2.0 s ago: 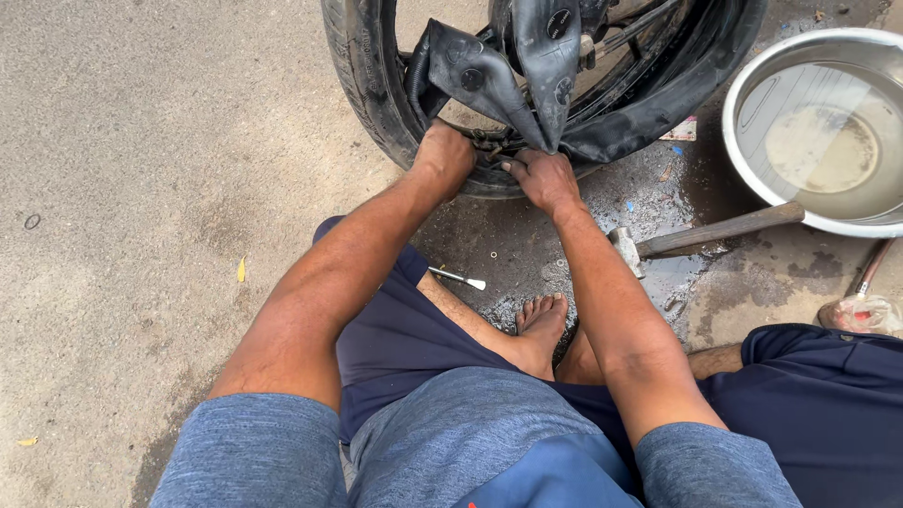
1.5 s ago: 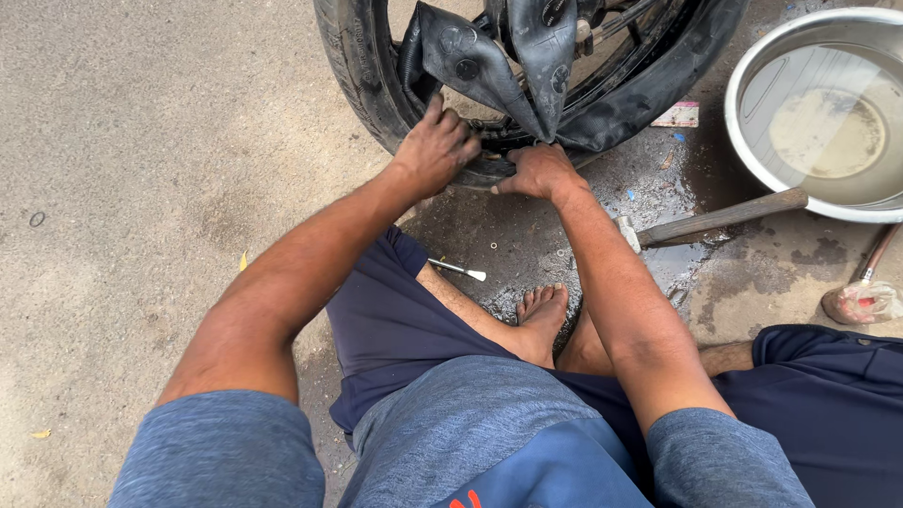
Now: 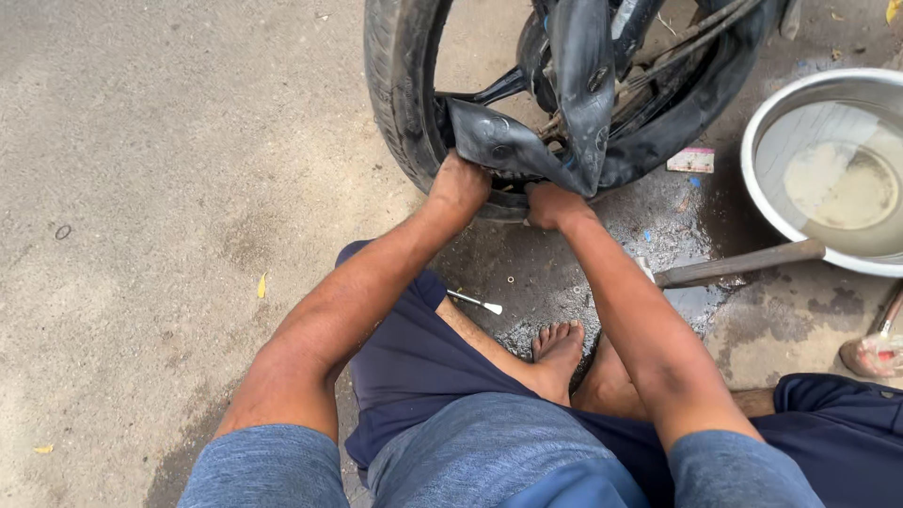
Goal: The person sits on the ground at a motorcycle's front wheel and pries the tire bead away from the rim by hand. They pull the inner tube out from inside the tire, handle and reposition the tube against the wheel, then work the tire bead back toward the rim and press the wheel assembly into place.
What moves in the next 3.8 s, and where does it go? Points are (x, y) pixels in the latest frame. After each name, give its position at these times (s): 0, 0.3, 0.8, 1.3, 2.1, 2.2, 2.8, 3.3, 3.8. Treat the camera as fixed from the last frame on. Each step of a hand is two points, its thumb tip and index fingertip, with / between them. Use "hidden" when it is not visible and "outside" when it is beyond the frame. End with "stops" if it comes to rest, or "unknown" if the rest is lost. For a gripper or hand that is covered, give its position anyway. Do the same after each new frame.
black rubber inner tube: (578, 148) (577, 121) (553, 97) (586, 91) (586, 104) (561, 101) (616, 175) (619, 180) (524, 157)
motorcycle front wheel with black tire: (564, 63) (573, 56) (579, 51) (596, 48) (575, 78) (568, 91) (563, 98) (541, 109) (548, 112)
left hand: (485, 178)/(482, 174) (482, 187)/(479, 177) (498, 197)/(504, 169) (508, 206)/(516, 181) (508, 200)/(506, 180) (494, 201)/(497, 174) (490, 168)/(496, 231) (495, 201)/(501, 204) (502, 212)/(506, 225)
right hand: (521, 220)/(524, 194) (473, 126)/(472, 117) (409, 114)/(455, 89) (455, 128)/(456, 100) (496, 126)/(483, 111) (507, 181)/(503, 158) (524, 217)/(533, 202) (516, 202)/(529, 192) (509, 209)/(525, 201)

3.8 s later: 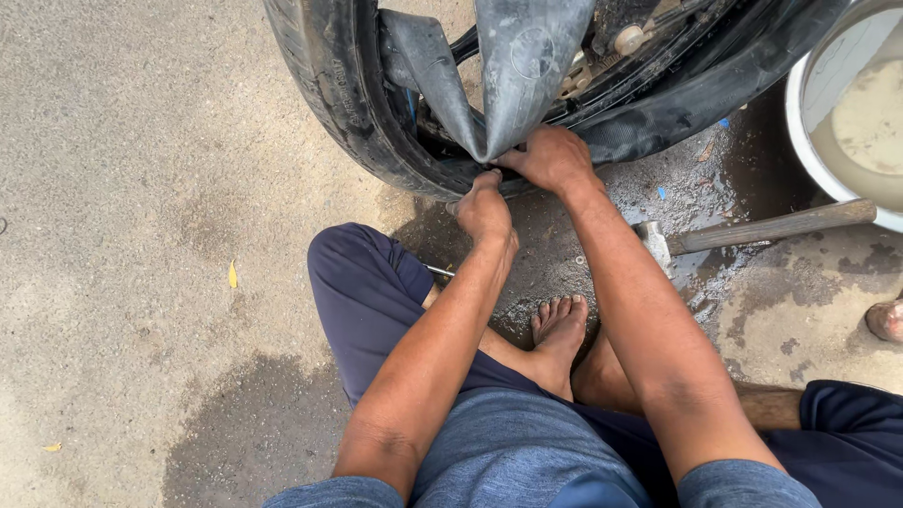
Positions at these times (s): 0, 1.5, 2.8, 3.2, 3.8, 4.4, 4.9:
black rubber inner tube: (515, 99) (530, 92) (531, 92) (508, 88) (506, 95) (515, 107) (534, 79)
motorcycle front wheel with black tire: (543, 35) (558, 20) (563, 12) (542, 11) (530, 21) (549, 42) (516, 114)
left hand: (492, 169)/(497, 181) (494, 165)/(503, 168) (493, 159)/(505, 159) (483, 163)/(493, 158) (475, 160)/(487, 170) (484, 147)/(495, 155) (419, 133)/(364, 139)
right hand: (499, 164)/(519, 150) (517, 137)/(504, 146) (521, 92)/(502, 112) (544, 82)/(496, 82) (550, 78)/(496, 70) (516, 95)/(485, 110) (501, 249)/(509, 232)

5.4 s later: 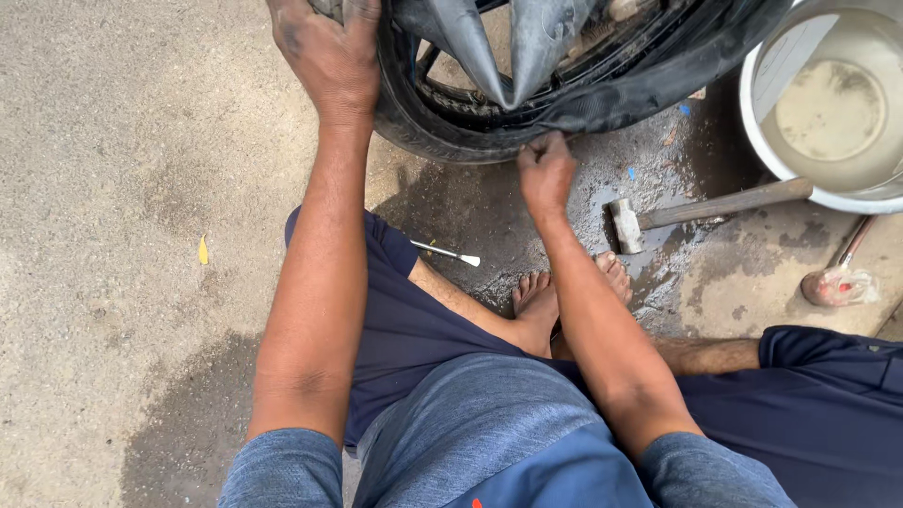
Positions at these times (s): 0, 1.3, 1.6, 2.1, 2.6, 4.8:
black rubber inner tube: (536, 63) (536, 63) (536, 63) (536, 63) (536, 63) (555, 140)
motorcycle front wheel with black tire: hidden outside outside outside outside (537, 5)
right hand: (521, 147)/(530, 149) (485, 87)/(489, 81) (477, 76)/(488, 78) (512, 92)/(507, 79) (503, 94)/(501, 66) (517, 163)/(557, 125)

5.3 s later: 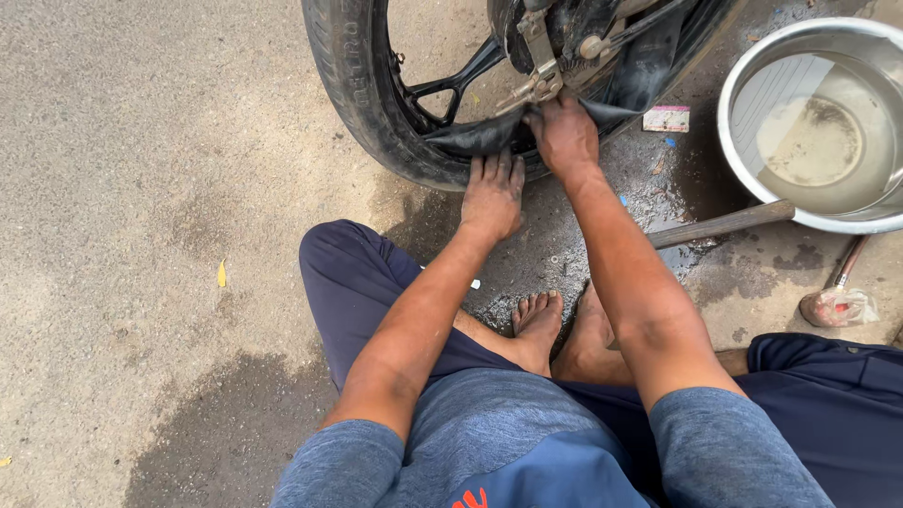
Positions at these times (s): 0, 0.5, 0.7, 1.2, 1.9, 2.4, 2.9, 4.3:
black rubber inner tube: (593, 110) (581, 124) (585, 114) (576, 123) (568, 127) (580, 113) (606, 94) (569, 141)
motorcycle front wheel with black tire: (522, 42) (530, 37) (532, 21) (529, 37) (530, 24) (539, 3) outside (528, 0)
left hand: (518, 206)/(515, 156) (538, 222)/(525, 182) (522, 220)/(512, 182) (526, 240)/(520, 220) (422, 104)/(325, 87) (424, 118)/(325, 92) (568, 99)/(546, 12) (374, 26)/outside
right hand: (525, 118)/(540, 96) (520, 144)/(535, 136) (499, 152)/(518, 149) (461, 146)/(467, 137) (443, 175)/(441, 158) (435, 176)/(434, 145) (626, 50)/(657, 41) (570, 115)/(624, 118)

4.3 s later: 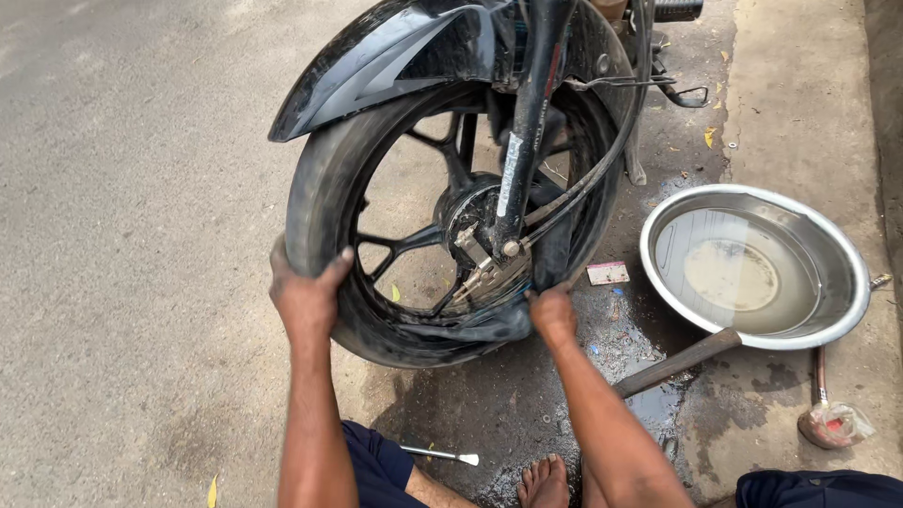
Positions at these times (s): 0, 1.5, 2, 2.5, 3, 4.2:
black rubber inner tube: (533, 303) (526, 278) (536, 284) (536, 279) (538, 270) (606, 227)
motorcycle front wheel with black tire: (466, 219) (472, 226) (474, 232) (478, 227) (481, 209) (490, 227)
left hand: (352, 257)/(285, 240) (490, 345)/(478, 329) (483, 349)/(474, 334) (468, 351)/(463, 338) (454, 363)/(449, 333) (367, 278)/(295, 244)
right hand: (526, 284)/(572, 279) (491, 317)/(494, 305) (481, 327)/(487, 331) (483, 352)/(479, 326) (534, 288)/(547, 283) (583, 250)/(613, 255)

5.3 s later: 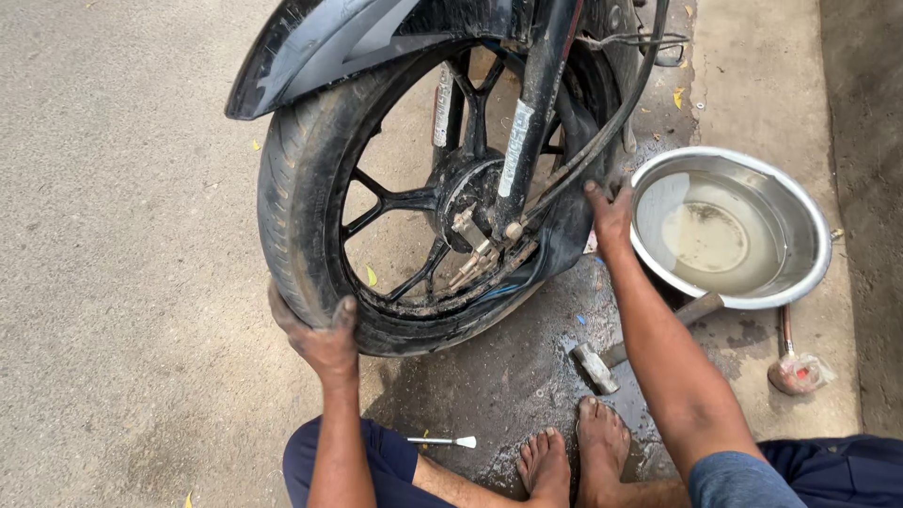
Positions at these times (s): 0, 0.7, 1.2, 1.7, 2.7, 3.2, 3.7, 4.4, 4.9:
black rubber inner tube: (569, 226) (497, 301) (497, 286) (474, 280) (436, 286) (401, 278) (410, 311) (480, 291) (485, 277)
left hand: (358, 302)/(274, 290) (362, 173)/(279, 163) (440, 319)/(426, 302) (464, 360)/(446, 309) (430, 338)/(428, 314) (373, 257)/(258, 239) (373, 283)/(283, 295) (383, 304)/(303, 332) (384, 308)/(305, 335)
right hand: (582, 180)/(622, 169) (523, 262)/(517, 274) (475, 305)/(482, 284) (469, 304)/(472, 264) (448, 319)/(458, 291) (391, 300)/(398, 260) (410, 323)/(415, 292) (427, 315)/(422, 297) (412, 310)/(418, 306)

